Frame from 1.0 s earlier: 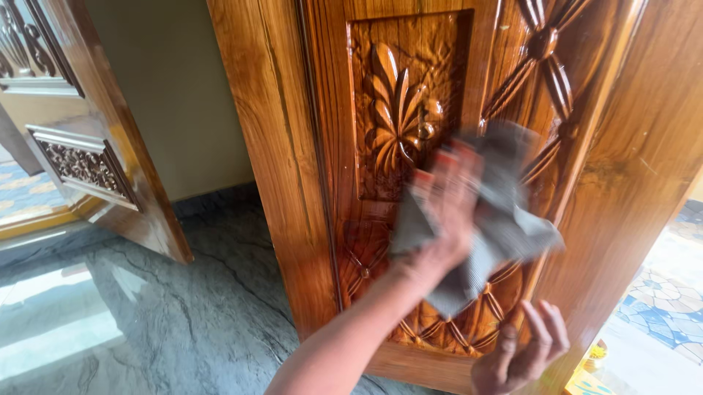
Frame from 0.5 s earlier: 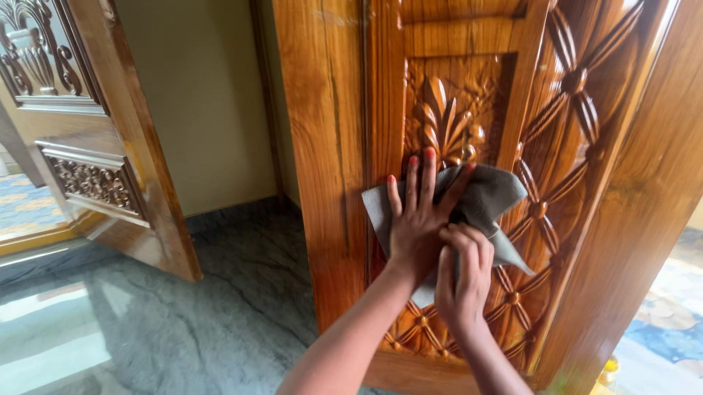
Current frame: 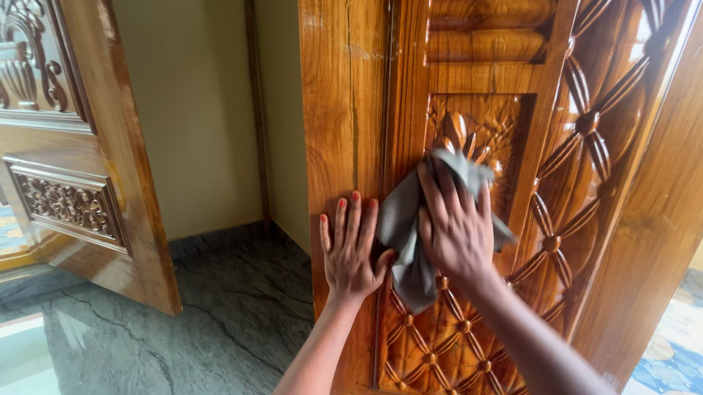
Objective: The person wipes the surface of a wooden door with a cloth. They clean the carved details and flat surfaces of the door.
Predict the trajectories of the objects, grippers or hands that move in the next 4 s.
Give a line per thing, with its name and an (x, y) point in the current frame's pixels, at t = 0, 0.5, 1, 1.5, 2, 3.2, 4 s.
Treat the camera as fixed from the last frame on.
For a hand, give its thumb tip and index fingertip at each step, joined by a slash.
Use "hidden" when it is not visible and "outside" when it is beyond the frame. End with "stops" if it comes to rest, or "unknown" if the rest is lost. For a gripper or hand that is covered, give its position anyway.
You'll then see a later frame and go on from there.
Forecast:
grey cleaning cloth: (435, 219) (458, 194) (439, 163) (420, 269) (450, 178) (463, 155) (455, 128)
left hand: (390, 247)/(367, 201) (361, 234)/(313, 212) (394, 261)/(379, 222) (391, 254)/(378, 219) (381, 255)/(377, 220) (430, 195)/(405, 137) (406, 220)/(392, 168)
right hand: (422, 212)/(426, 168) (435, 192)/(477, 146) (412, 162)/(437, 115) (414, 276)/(431, 231) (413, 187)/(437, 134) (423, 170)/(432, 113) (429, 133)/(440, 75)

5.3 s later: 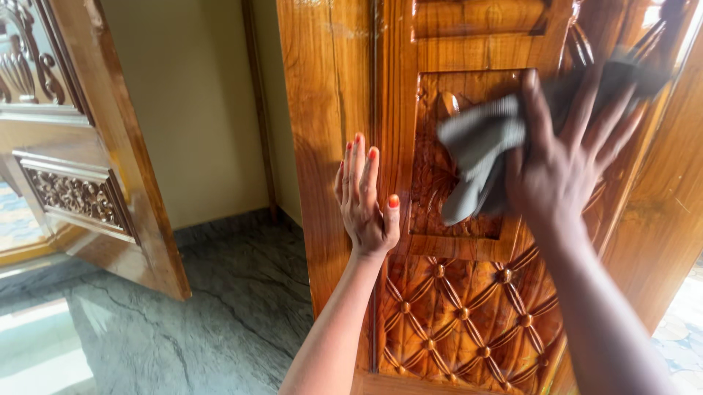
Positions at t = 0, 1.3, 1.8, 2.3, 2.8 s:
grey cleaning cloth: (527, 132) (453, 265) (424, 236) (465, 147) (468, 241)
left hand: (391, 198)/(372, 149) (383, 220)/(357, 159) (388, 217)/(366, 162) (388, 213)/(365, 161) (462, 306)/(435, 262)
right hand: (516, 132)/(537, 78) (452, 278)/(452, 237) (413, 246)/(414, 197) (451, 148)/(474, 88) (440, 263)/(457, 207)

